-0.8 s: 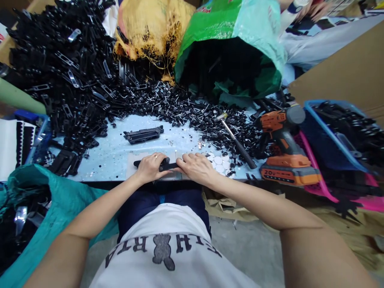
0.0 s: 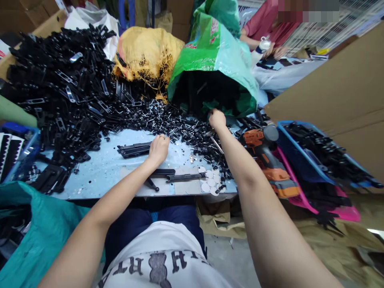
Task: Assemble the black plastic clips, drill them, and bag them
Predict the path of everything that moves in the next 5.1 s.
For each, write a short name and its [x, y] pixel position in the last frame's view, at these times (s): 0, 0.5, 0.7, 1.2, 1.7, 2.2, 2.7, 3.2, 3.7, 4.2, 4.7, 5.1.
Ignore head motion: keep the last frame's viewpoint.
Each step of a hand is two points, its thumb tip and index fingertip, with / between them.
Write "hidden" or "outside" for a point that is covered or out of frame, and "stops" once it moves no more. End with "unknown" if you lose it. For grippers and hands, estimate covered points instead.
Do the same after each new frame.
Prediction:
black plastic hinged clip body: [161, 172] [161, 172] [157, 173] [159, 172] [160, 172] [168, 169] [166, 225] [132, 155] stops
long black plastic strip: [186, 177] [186, 177] [186, 177] [186, 177] [178, 178] [181, 173] [181, 227] hidden hidden hidden hidden hidden
black plastic clip body: hidden hidden hidden hidden hidden hidden hidden hidden hidden [162, 129] [163, 170] [164, 172]
slotted black plastic arm: hidden hidden hidden hidden hidden hidden hidden hidden hidden [127, 104] [142, 170] [149, 172]
left hand: [164, 143]/[167, 143] [135, 170]/[138, 168] [136, 172]/[141, 171] [144, 174]/[147, 169] [144, 175]/[147, 168] [167, 178]/[160, 170] [150, 240]/[162, 208] [143, 161]/[142, 151] [132, 94]/[125, 98] [137, 109]/[132, 103] [145, 169]/[146, 164] [153, 172]/[155, 162]
right hand: [210, 117]/[210, 116] [208, 124]/[207, 124] [210, 126]/[208, 124] [186, 142]/[185, 140] [175, 171]/[175, 173] [179, 181]/[186, 173] [171, 197]/[152, 189] [149, 102]/[148, 101] [148, 99]/[150, 96] [173, 136]/[173, 139] [159, 167]/[155, 156] [164, 166]/[158, 155]

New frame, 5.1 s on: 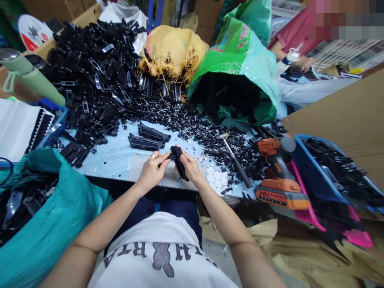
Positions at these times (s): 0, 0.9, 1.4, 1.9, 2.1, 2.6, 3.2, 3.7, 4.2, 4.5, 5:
black plastic clip body: [179, 162] [176, 155] [173, 153] [173, 166] [170, 164] [166, 166] [160, 168] [159, 165] [156, 168] [155, 168] [166, 166]
slotted black plastic arm: [168, 158] [169, 151] [167, 146] [161, 179] [160, 179] [156, 183] [153, 176] hidden hidden hidden [160, 179]
long black plastic strip: hidden hidden hidden hidden hidden [222, 118] [197, 161] [181, 178] [178, 177] [177, 173] [187, 172]
left hand: [168, 161]/[171, 152] [168, 156]/[172, 144] [163, 151]/[166, 143] [165, 166]/[176, 163] [163, 166]/[172, 161] [164, 168]/[169, 160] [186, 171]/[190, 162] [172, 170]/[174, 164] [176, 183]/[173, 167] [175, 180]/[172, 168] [182, 163]/[183, 154]
right hand: [179, 157]/[173, 147] [173, 164]/[176, 144] [168, 158]/[169, 143] [207, 104]/[220, 94] [207, 107]/[218, 97] [227, 129]/[228, 120] [197, 157]/[186, 158] [185, 183]/[187, 179] [181, 181]/[185, 177] [181, 178]/[185, 174] [188, 177]/[192, 173]

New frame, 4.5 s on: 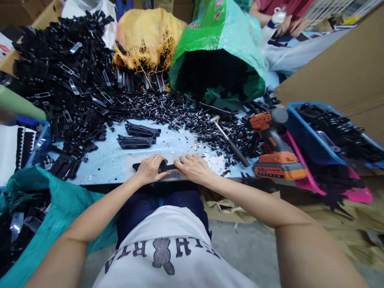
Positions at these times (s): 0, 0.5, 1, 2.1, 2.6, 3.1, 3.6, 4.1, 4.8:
black plastic clip body: [149, 166] [160, 161] [166, 160] [166, 160] [167, 159] [166, 159] [161, 169] [158, 164] [165, 172]
long black plastic strip: [171, 167] [181, 164] [188, 164] [188, 164] [188, 164] [184, 164] [191, 164] [191, 164] [179, 176]
left hand: [170, 174]/[166, 163] [174, 155]/[174, 146] [165, 135]/[166, 130] [150, 154]/[153, 156] [154, 157]/[155, 154] [179, 170]/[178, 156] [157, 169]/[155, 173] [159, 168]/[158, 169] [164, 167]/[157, 172]
right hand: [175, 171]/[179, 167] [183, 169]/[187, 164] [185, 127]/[184, 128] [177, 137]/[176, 134] [183, 157]/[182, 156] [180, 164]/[177, 158] [152, 166]/[147, 157] [162, 170]/[157, 156] [182, 179]/[190, 175]

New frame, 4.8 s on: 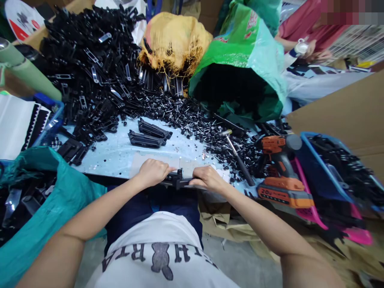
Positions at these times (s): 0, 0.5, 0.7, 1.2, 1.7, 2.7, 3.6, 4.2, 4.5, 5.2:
black plastic clip body: [171, 175] [175, 206] [150, 161] [155, 142] stops
long black plastic strip: [187, 182] [187, 207] hidden hidden hidden hidden hidden hidden hidden hidden
black plastic clip body: hidden hidden hidden hidden hidden [181, 157] [172, 157] [171, 159] [169, 158] [182, 164]
slotted black plastic arm: hidden hidden hidden hidden hidden [154, 158] [163, 159] [164, 155] [163, 155] [170, 167]
left hand: [173, 170]/[163, 173] [168, 217]/[177, 187] [160, 172]/[163, 163] [156, 134]/[153, 125] [129, 113]/[131, 112] [156, 163]/[157, 159] [163, 162]/[167, 154] [164, 160]/[167, 148] [162, 157]/[167, 148] [167, 172]/[161, 180]
right hand: [190, 186]/[197, 183] [174, 173]/[164, 164] [175, 135]/[173, 131] [172, 93]/[175, 91] [193, 103]/[194, 104] [181, 161]/[178, 150] [172, 163]/[168, 149] [168, 164]/[169, 147] [166, 165]/[168, 147] [180, 174]/[177, 157]

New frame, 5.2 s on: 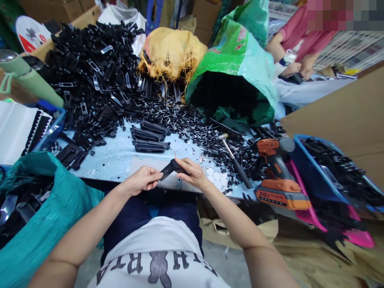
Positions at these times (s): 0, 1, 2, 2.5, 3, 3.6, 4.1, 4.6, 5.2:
black plastic clip body: [179, 167] [194, 171] [202, 165] [192, 161] [187, 162] [176, 166] [172, 159] [171, 160] [172, 170]
slotted black plastic arm: [167, 170] [156, 184] hidden hidden hidden hidden hidden hidden hidden
slotted black plastic arm: hidden hidden hidden hidden [110, 125] [162, 161] [165, 158] [165, 156] [163, 169]
left hand: [164, 175]/[158, 183] [154, 193]/[154, 185] [166, 180]/[164, 164] [112, 135]/[109, 132] [116, 130]/[111, 125] [165, 163]/[167, 153] [166, 164]/[170, 153] [162, 160]/[168, 150] [164, 170]/[177, 165]
right hand: [177, 177]/[174, 160] [191, 180]/[191, 165] [378, 183]/[381, 189] [195, 161]/[199, 154] [185, 158]/[183, 152] [173, 159]/[168, 149] [171, 166]/[169, 150] [169, 168]/[172, 150] [214, 124]/[220, 120]

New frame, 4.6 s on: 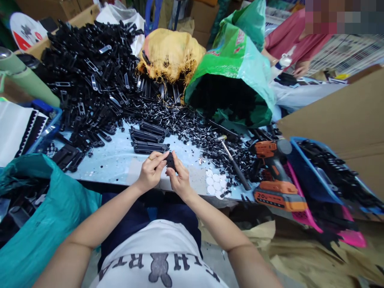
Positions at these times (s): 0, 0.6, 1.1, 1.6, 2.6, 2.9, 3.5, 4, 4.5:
black plastic clip body: [171, 162] [172, 173] [150, 169] [154, 169] [158, 172] [171, 173] [171, 173] [171, 173] [167, 172]
slotted black plastic arm: [166, 158] [163, 172] [161, 184] [161, 184] [161, 184] [161, 184] [161, 184] [161, 184] [157, 181]
long black plastic strip: hidden hidden [191, 157] [180, 181] [184, 179] [190, 180] stops
left hand: [162, 163]/[169, 153] [164, 173]/[177, 167] [172, 163]/[172, 157] [174, 187]/[172, 170] [178, 183]/[176, 167] [187, 144]/[190, 144] [170, 153]/[169, 151] [151, 162]/[150, 158] [148, 166]/[149, 163]
right hand: [169, 171]/[172, 152] [213, 126]/[220, 122] [186, 161]/[184, 161] [180, 187]/[184, 182] [184, 180]/[187, 175] [192, 179]/[192, 174] [198, 161]/[196, 158] [175, 153]/[176, 148] [157, 161]/[150, 162]

